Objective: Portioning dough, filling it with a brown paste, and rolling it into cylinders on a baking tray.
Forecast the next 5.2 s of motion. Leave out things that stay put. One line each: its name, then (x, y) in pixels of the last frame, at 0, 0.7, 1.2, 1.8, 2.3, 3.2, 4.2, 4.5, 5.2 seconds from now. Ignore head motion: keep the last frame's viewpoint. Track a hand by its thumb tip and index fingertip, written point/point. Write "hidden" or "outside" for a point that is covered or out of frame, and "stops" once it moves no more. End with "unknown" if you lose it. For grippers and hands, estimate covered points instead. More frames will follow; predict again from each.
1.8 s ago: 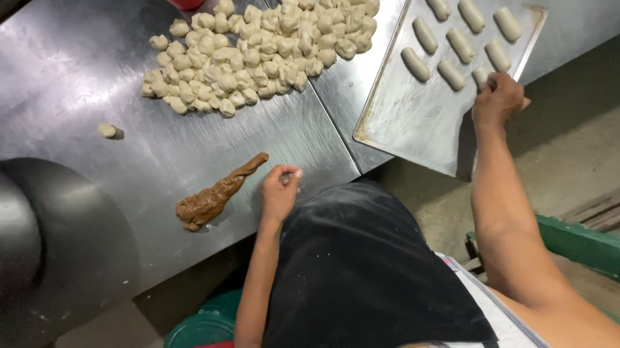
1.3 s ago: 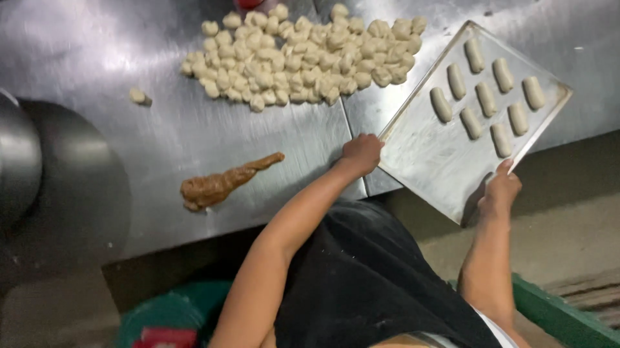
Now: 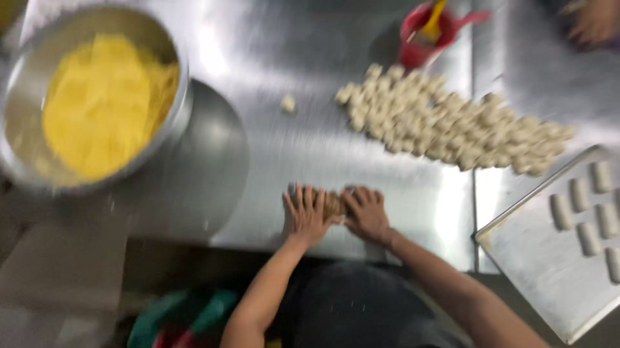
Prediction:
brown paste rope: (331, 204) (338, 231) (344, 183) (312, 213) (330, 212) (371, 200) (341, 200) stops
pale dough piece: hidden hidden hidden hidden hidden hidden (273, 211) (271, 227) (385, 213)
left hand: (339, 218)/(321, 188) (338, 246)/(329, 214) (350, 165)/(340, 136) (365, 215)/(360, 191) (368, 234)/(355, 203) (385, 200)/(382, 193) (275, 213)/(266, 206) (271, 228)/(266, 221) (390, 225)/(392, 207)
right hand: (338, 222)/(344, 189) (349, 257)/(358, 228) (352, 172)/(374, 144) (361, 205)/(366, 180) (387, 237)/(396, 207) (436, 209)/(439, 202) (403, 185)/(407, 178) (392, 189)/(395, 185) (399, 219)/(400, 213)

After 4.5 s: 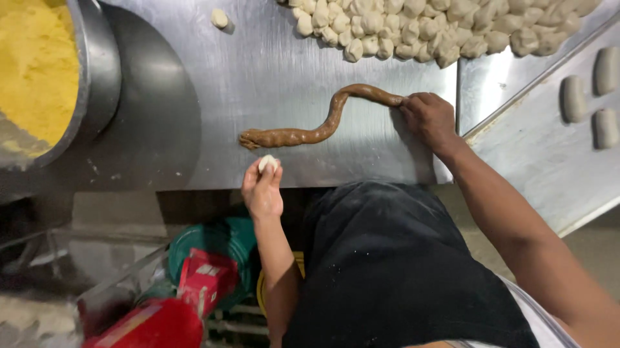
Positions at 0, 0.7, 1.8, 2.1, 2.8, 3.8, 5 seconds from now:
pale dough piece: (268, 164) (401, 138) (421, 141) (417, 142) (407, 144) (415, 149) (426, 145)
left hand: (267, 166)/(262, 159) (392, 157)/(397, 135) (410, 156)/(424, 147) (378, 147)/(382, 138) (400, 137)/(405, 129) (403, 151)/(406, 140) (340, 166)/(334, 158)
right hand: (403, 108)/(406, 103) (403, 149)/(406, 141) (437, 148)/(436, 140) (417, 112)/(449, 87) (414, 142)/(415, 127) (417, 151)/(411, 147) (412, 148)/(453, 129)

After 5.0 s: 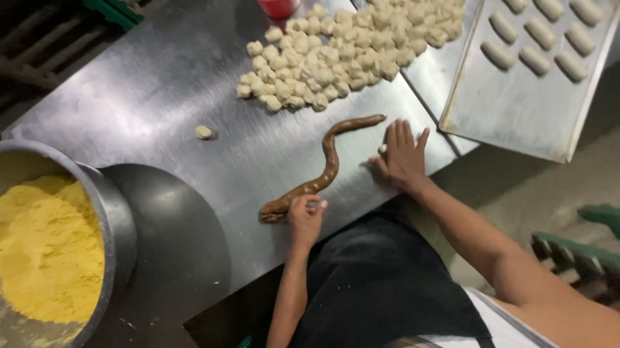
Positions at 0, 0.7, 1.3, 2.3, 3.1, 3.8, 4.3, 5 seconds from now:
pale dough piece: (385, 149) (465, 101) (478, 77) (459, 60) stops
pale dough piece: hidden hidden hidden (271, 204) (493, 130) (265, 203) (357, 149) (374, 131)
left hand: (325, 203)/(317, 199) (335, 178)/(330, 176) (368, 115)/(365, 110) (273, 205)/(265, 200) (493, 132)/(495, 125) (273, 209)/(260, 197) (358, 148)/(348, 143) (370, 139)/(364, 133)
right hand: (373, 157)/(393, 126) (468, 105)/(454, 99) (477, 92)/(486, 74) (339, 134)/(335, 131) (511, 150)/(512, 140) (266, 200)/(261, 196) (365, 147)/(362, 132) (382, 131)/(381, 123)

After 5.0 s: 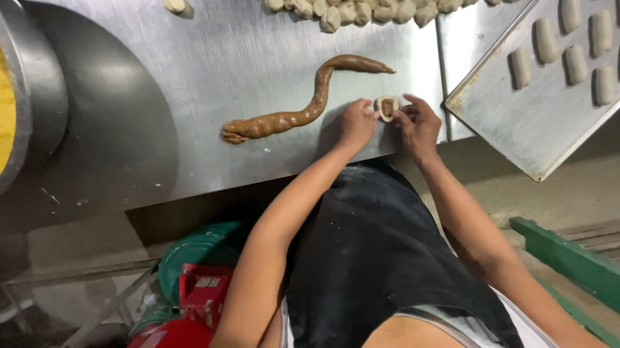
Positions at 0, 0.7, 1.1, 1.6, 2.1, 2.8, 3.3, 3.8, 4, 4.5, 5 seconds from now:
pale dough piece: (387, 107) hidden hidden (382, 106) (386, 108) hidden hidden (415, 111) (482, 104) (508, 87) (517, 79)
left hand: (378, 113)/(374, 104) (346, 127)/(346, 120) (364, 117)/(363, 114) (381, 99)/(378, 90) (378, 107)/(378, 93) (380, 117)/(381, 108) (292, 152)/(286, 143) (321, 131)/(317, 126) (345, 117)/(340, 112) (391, 90)/(385, 85) outside
right hand: (396, 112)/(399, 103) (362, 76)/(386, 35) (363, 85)/(385, 48) (382, 102)/(391, 90) (393, 106)/(392, 92) (391, 131)/(388, 107) (395, 57)/(452, 32) (420, 110)/(424, 100) (495, 100)/(478, 93) (496, 96)/(509, 88) (508, 80)/(516, 70)

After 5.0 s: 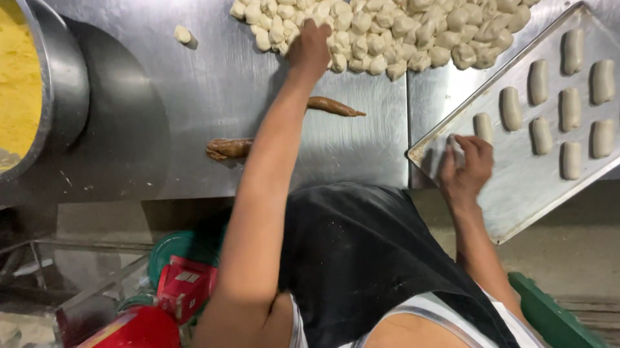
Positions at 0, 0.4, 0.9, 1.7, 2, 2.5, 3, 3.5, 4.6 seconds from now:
pale dough piece: hidden (236, 105) (199, 171) (285, 146) (320, 157) (316, 146) (310, 148) (304, 151) (317, 152)
left hand: (320, 42)/(328, 32) (232, 110)/(235, 96) (200, 171)/(202, 160) (299, 150)/(307, 133) (326, 158)/(335, 145) (326, 142)/(327, 141) (292, 153)/(295, 146) (320, 150)/(322, 147) (326, 157)/(326, 145)
right hand: (451, 147)/(458, 140) (334, 120)/(331, 109) (333, 103)/(337, 103) (308, 149)/(311, 139) (332, 154)/(338, 151) (327, 148)/(331, 143) (303, 122)/(322, 92) (312, 133)/(325, 105) (332, 153)/(323, 142)

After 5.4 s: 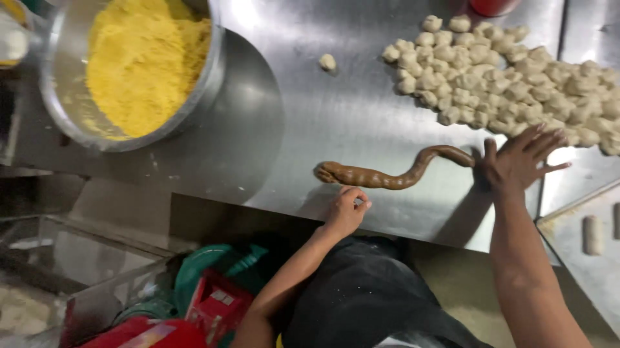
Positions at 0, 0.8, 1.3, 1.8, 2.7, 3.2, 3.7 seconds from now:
pale dough piece: hidden (528, 235) (606, 257) (614, 254) (600, 256) stops
pale dough piece: hidden hidden hidden hidden (390, 222) (344, 191) (409, 193)
left hand: (369, 204)/(363, 201) (417, 213)/(413, 210) (464, 216)/(459, 213) (489, 149)/(493, 141) (392, 222)/(386, 212) (344, 192)/(341, 184) (404, 189)/(409, 184)
right hand: (487, 140)/(542, 125) (554, 241)/(534, 224) (611, 268)/outside outside (455, 175)/(461, 164) (473, 179)/(473, 177) (433, 195)/(430, 186)

